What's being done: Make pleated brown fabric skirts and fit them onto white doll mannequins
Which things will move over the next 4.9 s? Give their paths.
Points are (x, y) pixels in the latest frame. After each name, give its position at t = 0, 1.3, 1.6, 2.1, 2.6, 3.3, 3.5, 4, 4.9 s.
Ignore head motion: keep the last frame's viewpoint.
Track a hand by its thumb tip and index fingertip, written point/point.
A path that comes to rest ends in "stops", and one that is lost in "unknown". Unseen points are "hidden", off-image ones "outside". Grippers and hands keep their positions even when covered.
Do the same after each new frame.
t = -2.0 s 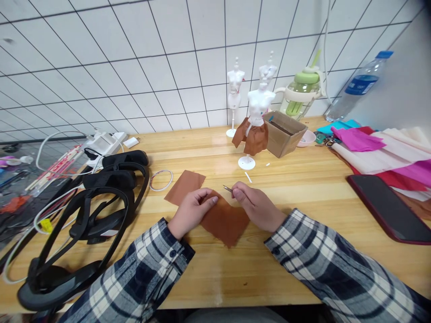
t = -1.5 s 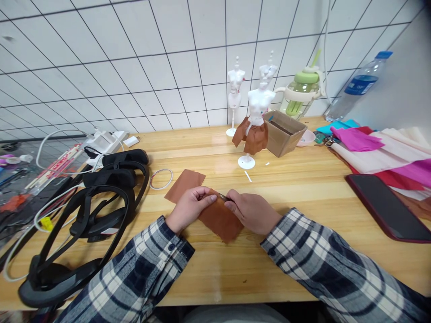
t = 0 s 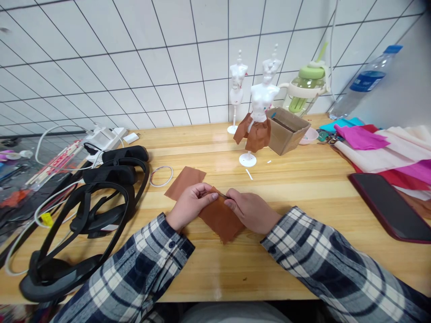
squarish brown fabric piece: (222, 217) (224, 224) stops
left hand: (221, 195)/(215, 196) (223, 201)/(218, 202) (224, 201)/(220, 201) stops

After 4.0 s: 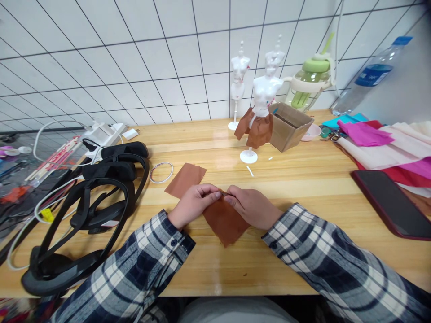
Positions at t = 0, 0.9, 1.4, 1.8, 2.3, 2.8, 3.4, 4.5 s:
squarish brown fabric piece: (226, 220) (225, 221) (225, 216) (225, 220) (224, 221) (225, 221) (220, 223) (187, 166)
black thread snips: (227, 193) (227, 194) (228, 194) (229, 195) (231, 194) (231, 193) (231, 189) (272, 160)
left hand: (224, 195)/(223, 198) (224, 195)/(223, 198) (222, 191)/(219, 197) (223, 194)/(222, 197) (223, 195)/(222, 199) (224, 196)/(225, 197) (225, 198)/(227, 197) (173, 167)/(176, 163)
right hand: (225, 197)/(231, 201) (225, 199)/(231, 202) (225, 198)/(230, 201) (225, 199)/(231, 201) (226, 198)/(232, 200) (227, 196)/(233, 200) (231, 190)/(235, 197) (262, 163)/(262, 163)

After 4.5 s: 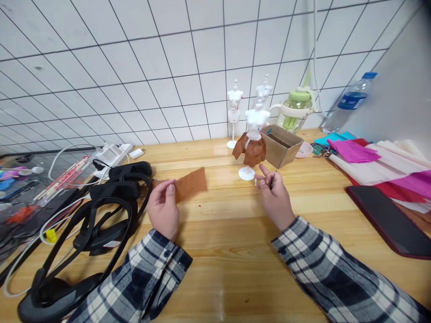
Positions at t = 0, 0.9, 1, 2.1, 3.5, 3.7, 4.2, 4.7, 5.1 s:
squarish brown fabric piece: (189, 185) (218, 205) (217, 206) (228, 211) (227, 205) stops
black thread snips: (267, 179) (252, 191) (262, 184) (273, 186) stops
thin white tape roll: hidden hidden hidden hidden (223, 204) (220, 203) (220, 206) (223, 216) (225, 216)
left hand: (177, 187)/(180, 183) (214, 212)/(218, 204) (192, 199)/(192, 192) (161, 189)/(159, 192) (224, 222)/(233, 219) (222, 221)/(234, 217) (224, 223)/(231, 224) (220, 229)/(224, 231) (217, 226)/(218, 236)
right hand: (259, 182)/(259, 181) (256, 189)/(252, 186) (264, 183)/(261, 180) (233, 209)/(229, 208) (235, 210)/(229, 193) (233, 215)/(226, 202) (231, 219)/(230, 212) (231, 220)/(223, 217) (237, 207)/(232, 207)

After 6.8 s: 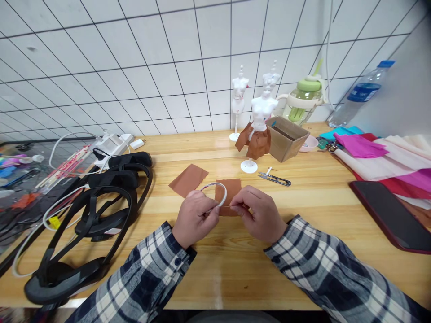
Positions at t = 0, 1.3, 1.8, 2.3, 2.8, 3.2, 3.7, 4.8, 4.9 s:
thin white tape roll: (213, 196) (212, 197) (181, 177) (181, 182) stops
long white tape strip: (228, 205) (227, 201) (231, 194) (228, 211) stops
left hand: (218, 207)/(218, 216) (214, 204)/(210, 214) (195, 187)/(192, 184) (218, 206)/(223, 198) (216, 200)/(224, 201) (214, 200)/(223, 201) (222, 208)/(223, 201) (225, 212)/(223, 199) (224, 212)/(223, 199)
right hand: (234, 205)/(234, 210) (237, 197)/(238, 201) (243, 192)/(245, 195) (236, 207)/(238, 212) (235, 206)/(235, 212) (234, 206)/(235, 210) (235, 205)/(236, 210) (235, 207)/(240, 206) (237, 207)/(242, 202)

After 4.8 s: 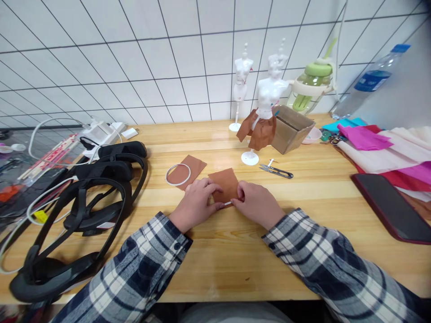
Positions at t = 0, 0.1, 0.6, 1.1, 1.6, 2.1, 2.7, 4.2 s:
thin white tape roll: (178, 175) (178, 175) (178, 175) (178, 173) (211, 178) (220, 184) (218, 186) (218, 193)
left hand: (224, 205)/(222, 192) (224, 205)/(223, 192) (222, 203)/(221, 190) (182, 180)/(178, 180) (208, 191)/(209, 191) (222, 203)/(230, 199) (222, 204)/(227, 199) (221, 198)/(220, 206)
right hand: (235, 200)/(241, 199) (237, 199)/(242, 195) (240, 199)/(234, 195) (243, 189)/(240, 189) (234, 193)/(231, 176) (228, 200)/(230, 187) (230, 199)/(230, 190) (234, 199)/(236, 203)

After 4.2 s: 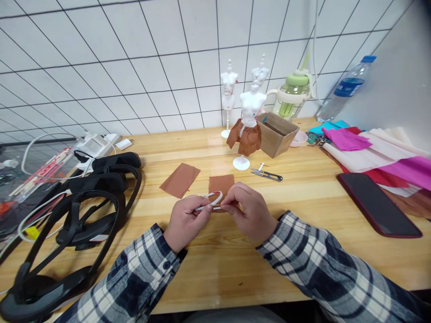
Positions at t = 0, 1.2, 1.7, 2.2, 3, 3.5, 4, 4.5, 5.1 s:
thin white tape roll: (209, 200) (181, 180) stops
left hand: (211, 205)/(211, 213) (216, 215)/(234, 208) (219, 217)/(230, 208) (220, 217)/(229, 209) (222, 219)/(232, 205) (223, 218)/(232, 205) (222, 217)/(231, 207) (214, 205)/(217, 197) (211, 200)/(213, 201)
right hand: (223, 205)/(225, 209) (239, 200)/(243, 207) (234, 200)/(235, 205) (234, 198)/(235, 205) (235, 201)/(237, 204) (236, 201)/(242, 194) (237, 195)/(240, 191) (227, 203)/(225, 200) (262, 176)/(266, 174)

